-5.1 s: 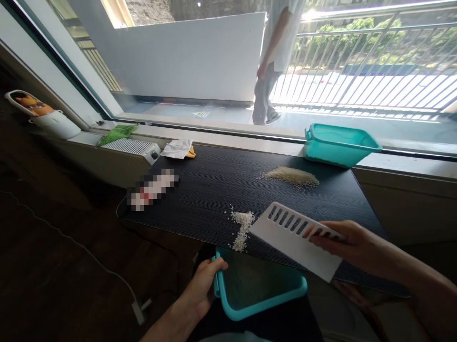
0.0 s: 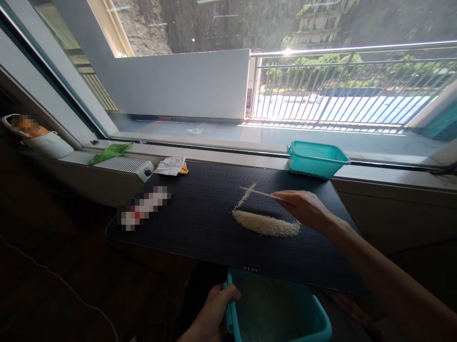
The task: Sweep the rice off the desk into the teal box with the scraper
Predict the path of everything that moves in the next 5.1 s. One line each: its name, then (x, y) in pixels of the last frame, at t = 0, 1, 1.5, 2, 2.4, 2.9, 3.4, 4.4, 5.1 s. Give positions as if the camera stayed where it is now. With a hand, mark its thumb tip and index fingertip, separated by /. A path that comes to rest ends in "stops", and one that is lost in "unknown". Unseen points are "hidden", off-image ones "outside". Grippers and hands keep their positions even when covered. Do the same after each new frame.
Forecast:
white slotted scraper: (263, 194) (228, 219) (307, 187) (300, 222) (287, 251) (266, 214) (267, 174) (223, 213) (261, 210)
teal plastic box: (277, 309) (278, 311) (274, 310) (290, 321) (291, 327) (292, 321) (292, 315) (286, 307) (282, 315)
pile of white rice: (266, 223) (283, 226) (258, 227) (253, 228) (242, 228) (259, 235) (261, 238) (250, 236) (261, 240)
left hand: (238, 290)/(235, 289) (239, 294)/(238, 289) (239, 291)/(232, 291) (256, 287)/(249, 291) (257, 291)/(254, 293) (251, 289)/(248, 292) (248, 291)/(246, 288) (245, 292)/(239, 289) (243, 293)/(241, 290)
right hand: (277, 198)/(269, 196) (237, 231)/(236, 228) (312, 194)/(311, 191) (321, 236)/(311, 238) (315, 270)/(301, 267) (285, 222)/(276, 224) (277, 179)/(275, 183) (242, 215)/(234, 218) (278, 216)/(269, 221)

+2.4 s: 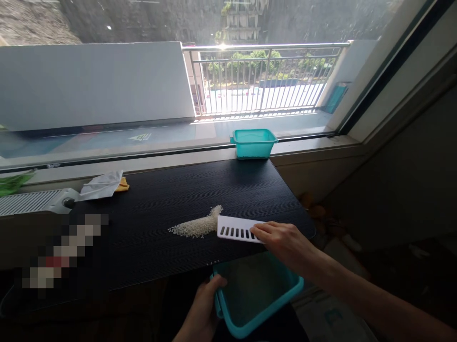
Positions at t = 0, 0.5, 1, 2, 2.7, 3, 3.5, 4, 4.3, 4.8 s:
white slotted scraper: (241, 230) (220, 203) (214, 166) (175, 217) (214, 201) (219, 225) (238, 222) (258, 219) (279, 218) (302, 259)
teal plastic box: (257, 292) (256, 286) (257, 280) (249, 278) (247, 285) (253, 283) (255, 283) (270, 281) (276, 283) (276, 286)
pile of white rice: (201, 225) (221, 224) (223, 226) (209, 229) (218, 230) (196, 235) (221, 232) (213, 233) stops
left hand: (226, 276)/(224, 279) (220, 277)/(218, 282) (218, 281)/(218, 278) (214, 284)/(210, 283) (211, 286)/(211, 284) (217, 282)/(216, 278) (219, 279)/(214, 283) (236, 272)/(233, 272) (241, 272)/(236, 278) (242, 274)/(238, 277)
right hand: (263, 236)/(254, 239) (236, 205)/(231, 209) (223, 168)/(224, 172) (194, 213)/(188, 219) (228, 202)/(223, 209) (240, 224)/(233, 231) unknown

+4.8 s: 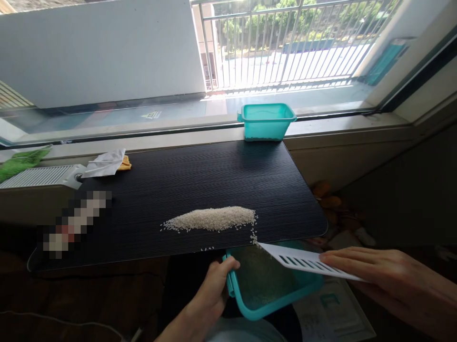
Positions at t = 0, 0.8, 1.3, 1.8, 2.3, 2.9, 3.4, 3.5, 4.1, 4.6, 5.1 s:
white slotted scraper: (306, 261) (298, 247) (285, 248) (288, 250) (291, 253) (284, 209) (287, 236) (288, 244) (274, 194) (278, 248) (277, 207)
teal plastic box: (273, 278) (269, 280) (266, 280) (262, 279) (261, 279) (261, 279) (259, 279) (259, 280) (258, 280) (257, 279) (255, 277)
left hand: (238, 261)/(234, 264) (231, 264)/(228, 266) (230, 265)/(226, 266) (228, 264)/(223, 267) (227, 265)/(222, 268) (228, 263)/(222, 267) (228, 262)/(221, 266) (228, 264)/(222, 266) (226, 265)/(221, 267) (225, 263)/(220, 266) (223, 263)/(217, 266)
right hand: (344, 268)/(311, 254) (333, 254)/(305, 250) (311, 258)/(296, 258) unknown

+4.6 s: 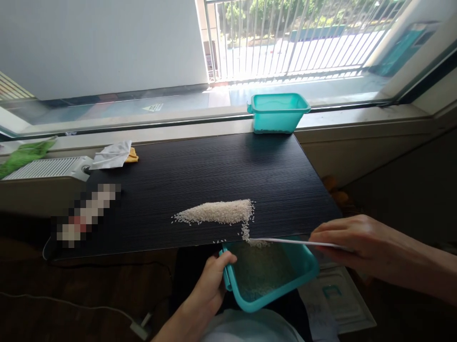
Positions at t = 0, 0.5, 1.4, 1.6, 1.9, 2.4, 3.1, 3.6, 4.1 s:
white slotted scraper: (294, 242) (292, 201) (287, 229) (289, 199) (284, 212) (287, 213) (262, 182) (270, 219) (275, 218)
teal plastic box: (270, 272) (267, 270) (263, 270) (261, 270) (260, 269) (256, 271) stops
left hand: (237, 256)/(231, 258) (235, 255)/(228, 259) (229, 258)/(226, 257) (228, 258)/(225, 257) (226, 257)/(222, 259) (223, 257)/(219, 260) stops
right hand: (315, 246)/(317, 257) (304, 202)/(302, 207) (303, 235)/(303, 240) (299, 202)/(304, 207) (294, 215)/(297, 219) (298, 216)/(300, 223) (266, 180)/(284, 187) (279, 220)/(293, 230) (284, 219)/(295, 227)

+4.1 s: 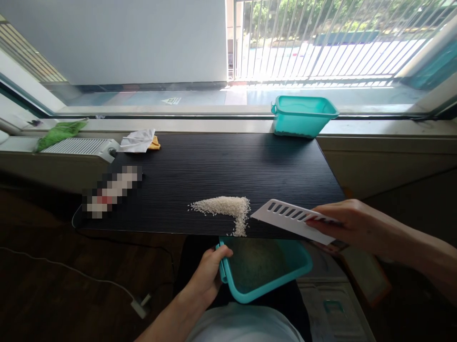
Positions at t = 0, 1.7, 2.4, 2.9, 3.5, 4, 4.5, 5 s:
white slotted scraper: (294, 220) hidden (263, 197) (263, 240) (262, 224) (253, 200) (249, 217) (237, 204)
teal plastic box: (264, 267) (252, 264) (242, 262) (242, 261) (239, 259) (232, 259) (231, 259) (225, 257)
pile of white rice: (225, 207) (225, 207) (222, 206) (217, 206) (217, 206) (216, 207) (209, 206) (210, 208)
left hand: (230, 251)/(228, 252) (223, 249)/(219, 250) (212, 249)/(209, 250) (213, 249)/(209, 250) (207, 248)/(206, 249) (201, 250)/(199, 249) (201, 250)/(199, 250) (198, 248)/(194, 248)

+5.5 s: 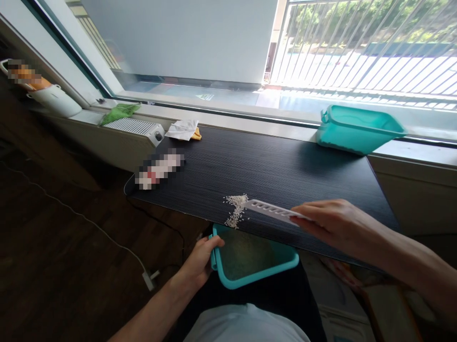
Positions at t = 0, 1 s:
white slotted scraper: (274, 212) (250, 212)
teal plastic box: (253, 256) (238, 250)
pile of white rice: (236, 206) (222, 207)
left hand: (225, 241)/(222, 241) (213, 238)/(211, 236)
right hand: (293, 217)/(297, 228) (262, 208)/(269, 217)

